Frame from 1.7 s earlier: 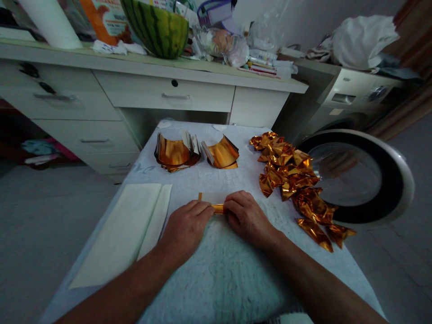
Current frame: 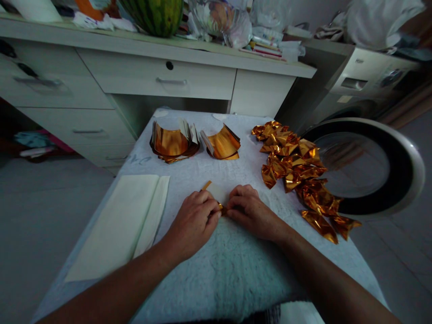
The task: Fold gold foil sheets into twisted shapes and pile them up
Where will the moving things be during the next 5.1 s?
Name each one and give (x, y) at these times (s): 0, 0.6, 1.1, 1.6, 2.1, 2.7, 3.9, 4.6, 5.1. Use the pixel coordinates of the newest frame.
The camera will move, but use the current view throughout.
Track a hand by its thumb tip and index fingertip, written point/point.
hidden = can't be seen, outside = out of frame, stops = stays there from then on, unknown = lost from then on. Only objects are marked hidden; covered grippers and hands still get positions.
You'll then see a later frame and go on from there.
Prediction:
gold foil sheet with white backing: (220, 202) (220, 201) (221, 201) (221, 200) (222, 201) (222, 203) (221, 201) (216, 202) (215, 191)
left hand: (218, 212)/(218, 218) (216, 211)/(215, 217) (215, 210)/(215, 216) (214, 211)/(225, 209) (213, 212)/(225, 209) (212, 213)/(225, 208) (212, 214)/(226, 210) (203, 200)/(203, 179) (203, 193)/(198, 178)
right hand: (227, 212)/(229, 216) (228, 209)/(231, 213) (228, 209)/(232, 213) (229, 209)/(231, 207) (222, 210)/(228, 198) (237, 211)/(228, 190) (232, 209)/(232, 185) (229, 212)/(229, 185) (243, 193)/(247, 171)

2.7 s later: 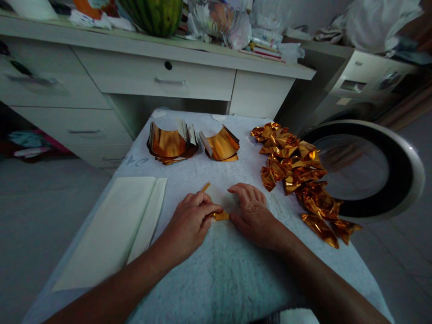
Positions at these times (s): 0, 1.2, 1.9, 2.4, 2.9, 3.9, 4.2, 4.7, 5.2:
gold foil sheet with white backing: (220, 205) (219, 204) (214, 205) (214, 194) (219, 196) (219, 208) (219, 210) (217, 208) (215, 209)
left hand: (210, 216)/(224, 211) (210, 217)/(224, 213) (201, 202)/(201, 180) (201, 195)/(196, 180) (199, 205)/(200, 183) (213, 227)/(216, 233) (214, 229)/(221, 232) (212, 222)/(216, 228) (207, 224)/(208, 229)
right hand: (236, 214)/(227, 192) (231, 212)/(230, 187) (228, 215)/(228, 187) (242, 196)/(246, 173) (234, 193)/(243, 185) (231, 204)/(226, 204) (229, 209)/(219, 215) (223, 231)/(220, 223) (221, 225)/(222, 225)

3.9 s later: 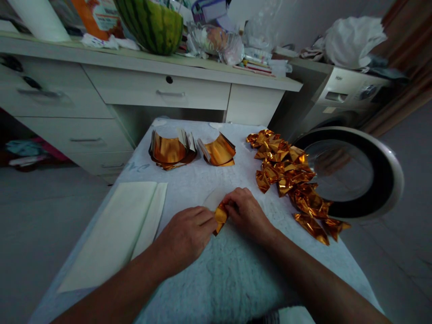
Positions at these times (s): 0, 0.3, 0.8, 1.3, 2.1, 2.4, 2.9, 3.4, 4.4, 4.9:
left hand: (212, 228)/(215, 235) (213, 231)/(219, 233) (211, 224)/(214, 229) (206, 226)/(206, 231) (206, 224)/(204, 233) (205, 223)/(203, 231) (203, 224)/(202, 230) (199, 223)/(208, 219) (204, 224)/(214, 222) (202, 224)/(215, 222)
right hand: (229, 207)/(224, 207) (227, 212)/(217, 217) (221, 233)/(218, 224) (219, 227)/(220, 227) (215, 221)/(218, 225) (216, 222)/(219, 225) (216, 221)/(220, 221) (215, 218)/(218, 216) (214, 221)/(217, 213) (223, 220)/(212, 203)

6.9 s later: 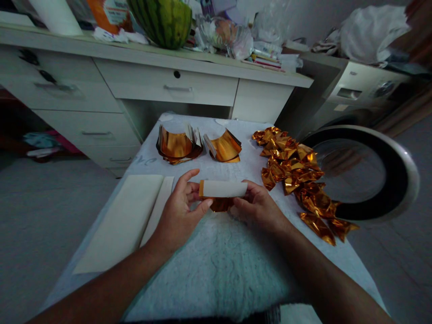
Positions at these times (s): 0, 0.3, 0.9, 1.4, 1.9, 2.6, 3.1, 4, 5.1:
gold foil sheet with white backing: (222, 194) (221, 196) (221, 192) (220, 190) (214, 200) stops
left hand: (212, 199)/(199, 172) (207, 194)/(196, 173) (204, 193)/(197, 182) (214, 203)/(215, 185) (206, 203)/(212, 188) (205, 205)/(216, 194) (207, 209)/(218, 196) (206, 215)/(211, 218) (210, 218)/(215, 216)
right hand: (230, 200)/(235, 195) (230, 207)/(233, 205) (228, 205)/(228, 204) (222, 206)/(226, 191) (237, 216)/(221, 206) (218, 220)/(217, 222) (218, 215)/(221, 216) stops

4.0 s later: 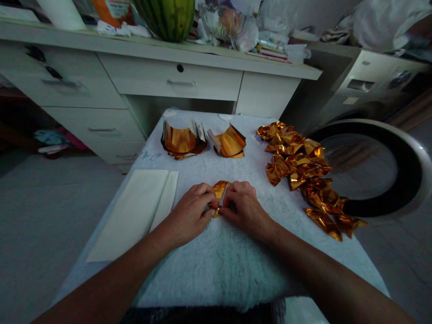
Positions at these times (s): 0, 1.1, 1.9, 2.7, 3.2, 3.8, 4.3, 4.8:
left hand: (211, 210)/(216, 213) (215, 212)/(220, 211) (214, 213)/(220, 210) (216, 210)/(219, 210) (212, 215)/(219, 211) (209, 212)/(213, 188) (214, 201)/(216, 183) (208, 188)/(214, 188)
right hand: (221, 209)/(225, 210) (221, 207)/(225, 209) (222, 209)/(225, 201) (234, 203)/(233, 191) (234, 196)/(223, 178) (226, 192)/(226, 188) (230, 187)/(235, 186) (232, 191)/(232, 190)

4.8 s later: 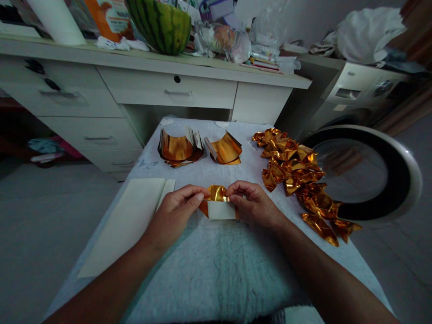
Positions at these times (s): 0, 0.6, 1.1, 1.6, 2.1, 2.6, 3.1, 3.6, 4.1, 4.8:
left hand: (205, 195)/(210, 195) (203, 200)/(210, 202) (206, 203)/(215, 205) (213, 226)/(218, 217) (218, 222)/(221, 216) (219, 221)/(221, 219) (219, 219)/(224, 219) (220, 215)/(220, 220) (216, 215)/(220, 212) (218, 217)/(225, 217)
right hand: (228, 198)/(229, 197) (228, 207)/(224, 208) (230, 209)/(225, 212) (232, 226)/(223, 212) (231, 225)/(225, 213) (232, 216)/(229, 215) (230, 216)/(225, 213) (231, 212)/(225, 212) (228, 210)/(226, 211) (232, 205)/(225, 211)

